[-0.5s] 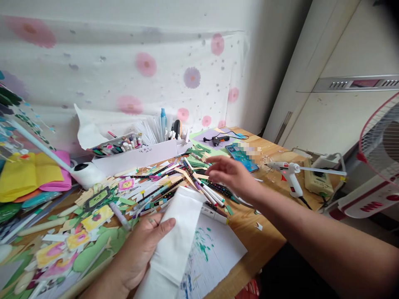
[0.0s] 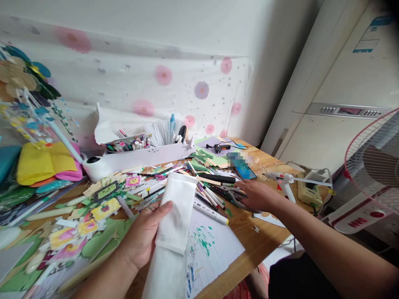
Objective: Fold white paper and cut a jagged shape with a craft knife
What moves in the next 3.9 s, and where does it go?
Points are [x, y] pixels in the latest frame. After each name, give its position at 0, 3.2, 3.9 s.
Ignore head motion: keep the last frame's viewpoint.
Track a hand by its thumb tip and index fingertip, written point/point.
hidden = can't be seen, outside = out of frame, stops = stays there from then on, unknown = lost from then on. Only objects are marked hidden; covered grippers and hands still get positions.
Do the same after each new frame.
long white paper sheet: [171, 239] [175, 218] [169, 237]
large silver scissors: [232, 197] [232, 197] [245, 216]
right hand: [245, 199]/[234, 190] [242, 200]/[234, 190] [241, 236]/[230, 210]

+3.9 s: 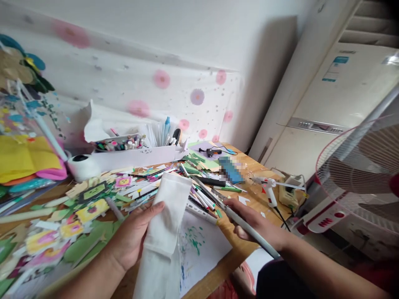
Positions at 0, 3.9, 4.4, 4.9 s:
large silver scissors: [234, 216] [218, 211] stops
right hand: [231, 234]/[221, 211] [247, 181]/[240, 177] [237, 187]/[234, 188] [233, 225]/[219, 204]

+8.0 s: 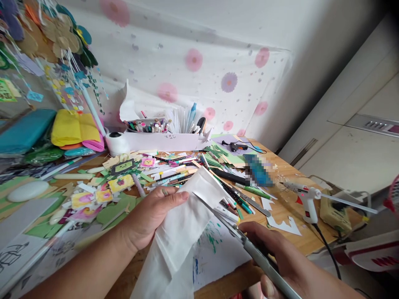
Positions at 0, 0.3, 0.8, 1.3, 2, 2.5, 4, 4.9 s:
long white paper sheet: [178, 237] [179, 240] [175, 244] [170, 240] outside outside [40, 206] [40, 206]
small white paper piece: hidden hidden [211, 196] [213, 206] [216, 223] [236, 244] [194, 206] [198, 213]
large silver scissors: [244, 240] [240, 241] [237, 241] [241, 222] [230, 222] [254, 213] [244, 194] [244, 194]
left hand: [191, 196]/[190, 204] [194, 200]/[191, 208] [196, 202]/[193, 213] [189, 200]/[190, 203] [218, 269]/[205, 255] [76, 161]/[88, 140] [186, 205]/[184, 204] [193, 217]/[191, 221]
right hand: [255, 295]/[235, 240] [245, 276]/[225, 240] [239, 282]/[228, 247] [237, 234]/[232, 225] [215, 233]/[222, 209] [240, 228]/[241, 206] [214, 209]/[209, 194] [207, 215]/[204, 203]

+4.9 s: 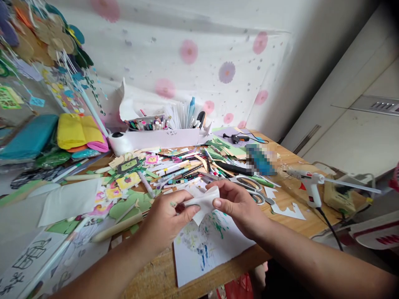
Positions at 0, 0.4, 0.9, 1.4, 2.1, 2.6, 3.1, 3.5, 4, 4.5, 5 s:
small white paper piece: [204, 203] [207, 202] [210, 202] [208, 202] [209, 205] [209, 204] [206, 201] [204, 199] [209, 206] [207, 204] [201, 230]
left hand: [200, 207]/[198, 211] [196, 195]/[197, 205] [201, 205]/[198, 207] [195, 198]/[193, 207] [197, 199]/[196, 205] [197, 199]/[191, 208] [195, 194]/[190, 206] [195, 193]/[190, 204] [198, 199]/[192, 211] [196, 195]/[191, 206] [205, 213]/[203, 202]
right hand: [213, 203]/[209, 193] [215, 191]/[221, 196] [216, 194]/[222, 197] [216, 187]/[221, 194] [217, 189]/[225, 196] [219, 184]/[225, 197] [217, 187]/[222, 198] [216, 193]/[223, 199] [217, 186]/[224, 197] [216, 193]/[224, 202] [205, 218]/[215, 218]

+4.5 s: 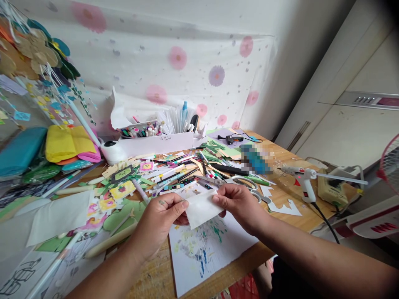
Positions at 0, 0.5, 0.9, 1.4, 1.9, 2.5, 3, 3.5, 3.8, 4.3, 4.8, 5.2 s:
small white paper piece: [203, 208] [197, 236] [188, 238] [191, 230] [197, 232] [194, 218] [194, 218] [199, 211] [202, 216] [199, 230] [200, 238] [200, 238]
left hand: [191, 201]/[186, 212] [201, 218]/[199, 207] [194, 210]/[189, 221] [191, 201]/[184, 215] [198, 210]/[191, 216] [190, 201]/[187, 206] [194, 202]/[188, 205] [200, 212]/[201, 210] [203, 217]/[203, 213] [199, 214]/[189, 224] [196, 215]/[190, 225] [199, 220]/[196, 223]
right hand: [211, 196]/[219, 205] [200, 224]/[211, 223] [192, 229]/[207, 227] [201, 220]/[205, 220] [200, 237]/[209, 227] [199, 234]/[208, 238] [199, 236]/[209, 232] [202, 226]/[212, 232] [204, 225]/[211, 229] [199, 214]/[205, 215] [198, 216]/[205, 222] [198, 215]/[205, 223]

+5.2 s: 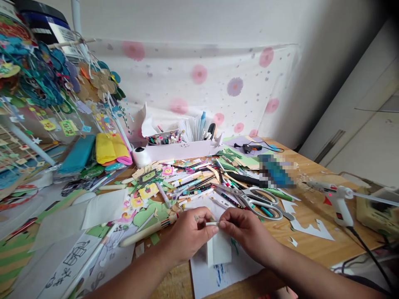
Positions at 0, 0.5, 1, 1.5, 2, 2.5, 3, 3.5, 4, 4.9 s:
small white paper piece: [218, 244] [217, 222] [227, 222] [225, 228] [250, 191] [269, 204] [288, 218] [278, 202] [279, 288] [233, 276]
left hand: [217, 227]/[214, 229] [209, 206]/[204, 214] [218, 217]/[211, 217] [218, 217]/[210, 225] [204, 207]/[202, 211] [195, 238]/[202, 233] [179, 279]/[182, 266] [178, 268]/[180, 262] [195, 292]/[186, 260] [214, 249]/[214, 237]
right hand: [217, 221]/[223, 230] [220, 226]/[229, 231] [237, 223]/[243, 227] [235, 231]/[242, 233] [258, 189]/[265, 193] [285, 202]/[290, 206] [313, 218]/[312, 222] [287, 195]/[278, 192] [288, 287]/[291, 281] [237, 255]/[238, 245]

